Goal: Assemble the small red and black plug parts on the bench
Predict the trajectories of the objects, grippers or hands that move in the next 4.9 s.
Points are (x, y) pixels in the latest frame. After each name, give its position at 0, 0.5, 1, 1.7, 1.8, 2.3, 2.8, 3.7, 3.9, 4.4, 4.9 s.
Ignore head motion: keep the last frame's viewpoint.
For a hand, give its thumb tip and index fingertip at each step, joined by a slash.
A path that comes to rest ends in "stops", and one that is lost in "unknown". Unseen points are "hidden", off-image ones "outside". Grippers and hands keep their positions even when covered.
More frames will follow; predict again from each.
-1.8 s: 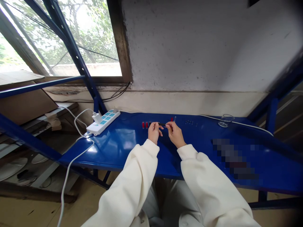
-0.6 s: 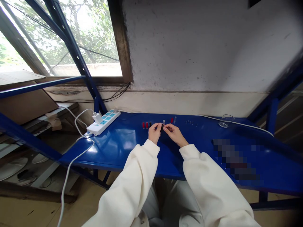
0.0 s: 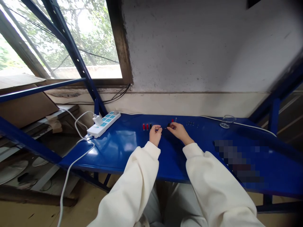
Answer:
black plug part: (165, 129) (172, 125) (173, 125) (173, 125) (172, 124) (172, 124) (172, 124) hidden hidden hidden hidden
black plug part: (151, 126) (151, 126) (151, 126) (151, 126) (151, 126) (151, 126) (155, 126) (163, 127) (164, 127) (164, 126) (162, 125)
left hand: (162, 128)/(161, 127) (166, 131)/(166, 130) (167, 132)/(168, 132) (167, 132)/(168, 133) (167, 132)/(168, 133) (162, 135)/(164, 134) (156, 131)/(152, 120) (163, 126)/(162, 125) (165, 127)/(164, 126) (163, 125)/(163, 124) (163, 125)/(162, 124)
right hand: (168, 128)/(169, 129) (173, 125)/(174, 126) (173, 124)/(174, 125) (174, 125)/(175, 125) (176, 126)/(176, 125) (175, 125)/(176, 125) (175, 126)/(176, 126) (171, 125)/(172, 127) (169, 127)/(169, 131) (170, 127)/(169, 131) (173, 125)/(173, 132)

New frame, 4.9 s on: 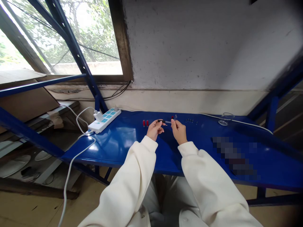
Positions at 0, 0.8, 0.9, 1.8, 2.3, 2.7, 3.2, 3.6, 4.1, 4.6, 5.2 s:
black plug part: (161, 121) (159, 122) (159, 122) (160, 122) (169, 124) (170, 122) (171, 122) (171, 122) (172, 122) (171, 123) hidden
clear plastic plug cover: (168, 122) (173, 116) (168, 118) (176, 125) (175, 122) (175, 122) (175, 122) (175, 122) (175, 122) hidden hidden
left hand: (162, 121)/(162, 121) (162, 121)/(162, 122) (162, 121)/(162, 122) (162, 122)/(162, 122) (171, 126)/(170, 126) (172, 123)/(171, 122) (172, 124)/(171, 123) (173, 124)/(171, 123) (172, 124)/(170, 123) (152, 125)/(147, 116) (151, 124)/(152, 122)
right hand: (173, 121)/(172, 128) (177, 119)/(175, 118) (172, 121)/(171, 120) (176, 125)/(177, 126) (175, 124)/(176, 124) (175, 124)/(176, 124) (175, 124)/(176, 124) (175, 124)/(176, 125) (174, 124)/(176, 125) (176, 123)/(178, 123) (171, 123)/(171, 125)

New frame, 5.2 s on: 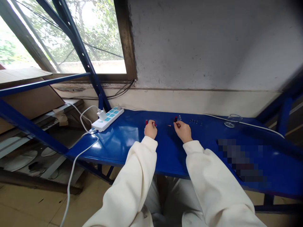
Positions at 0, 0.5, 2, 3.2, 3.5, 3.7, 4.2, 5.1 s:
red plug part: (153, 124) (165, 123) (163, 122) (163, 124) (163, 125) (164, 125) (174, 124) (175, 124)
clear plastic plug cover: hidden (170, 123) hidden (180, 126) (180, 126) (179, 126) (179, 124) (180, 123)
left hand: (154, 124)/(155, 122) (166, 124)/(165, 122) (166, 124)/(166, 122) (166, 125)/(164, 124) (166, 125)/(164, 125) (168, 126)/(167, 126) (176, 125)/(175, 125) (176, 126)/(174, 125)
right hand: (175, 123)/(175, 126) (172, 123)/(171, 126) (169, 125)/(166, 124) (181, 129)/(180, 128) (179, 126)/(180, 128) stops

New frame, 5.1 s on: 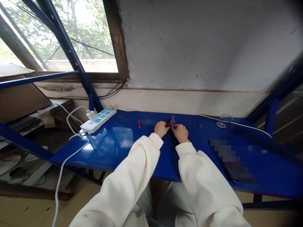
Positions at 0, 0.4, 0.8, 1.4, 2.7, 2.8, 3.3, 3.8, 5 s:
red plug part: (139, 124) (139, 124) (139, 123) (157, 124) (160, 124) (165, 126) (169, 127) (169, 127) (166, 124)
clear plastic plug cover: hidden hidden hidden (161, 127) (170, 127) (172, 127) (173, 128) (173, 128) (170, 128)
left hand: (169, 128)/(168, 126) (149, 123)/(136, 115) (143, 122)/(135, 120) (155, 122)/(156, 120) (163, 125)/(162, 125) (169, 127)/(167, 127) (171, 129)/(168, 130) (169, 131)/(170, 125) (163, 124)/(163, 124)
right hand: (172, 127)/(173, 127) (173, 129)/(175, 131) (164, 129)/(167, 136) (162, 126)/(160, 129) (170, 131)/(170, 132) (172, 131)/(172, 131) (173, 130)/(174, 130) (173, 130)/(174, 130) (169, 130)/(169, 131)

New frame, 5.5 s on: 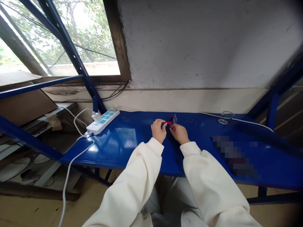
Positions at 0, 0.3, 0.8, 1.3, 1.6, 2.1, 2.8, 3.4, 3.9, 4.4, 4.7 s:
red plug part: (169, 123) (170, 123) (171, 125) (168, 123) (166, 122) (145, 119) (141, 121) stops
left hand: (165, 124)/(166, 123) (167, 124)/(168, 119) (169, 126)/(172, 120) (168, 125)/(168, 124) (169, 125)/(168, 126) (146, 122)/(145, 123) (144, 125)/(141, 125) (171, 129)/(171, 120) (170, 126)/(170, 126) (167, 125)/(166, 124) (167, 124)/(166, 124)
right hand: (172, 129)/(171, 129) (172, 129)/(172, 130) (171, 126)/(172, 127) (169, 126)/(170, 128) (169, 126)/(170, 128) (168, 128)/(166, 125) (178, 122)/(177, 123) (177, 127)/(178, 126) (175, 126)/(177, 126) stops

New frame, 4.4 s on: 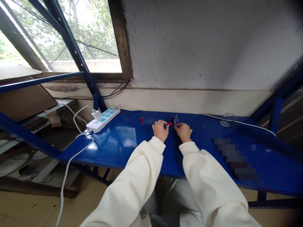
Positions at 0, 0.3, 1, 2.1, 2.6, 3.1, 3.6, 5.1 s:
red plug part: (169, 124) (169, 124) (170, 124) (171, 125) (166, 120) (160, 114) (144, 117) hidden
left hand: (168, 125)/(167, 125) (168, 125)/(167, 125) (166, 124)/(166, 124) (170, 125)/(171, 123) (169, 126)/(170, 125) (158, 112)/(158, 112) (145, 119)/(145, 118) (150, 114)/(150, 112)
right hand: (176, 126)/(177, 126) (175, 127)/(176, 128) (173, 129)/(174, 129) (171, 127)/(172, 128) (171, 128)/(172, 129) (169, 128)/(169, 128) (170, 128)/(170, 129) (176, 128)/(175, 129)

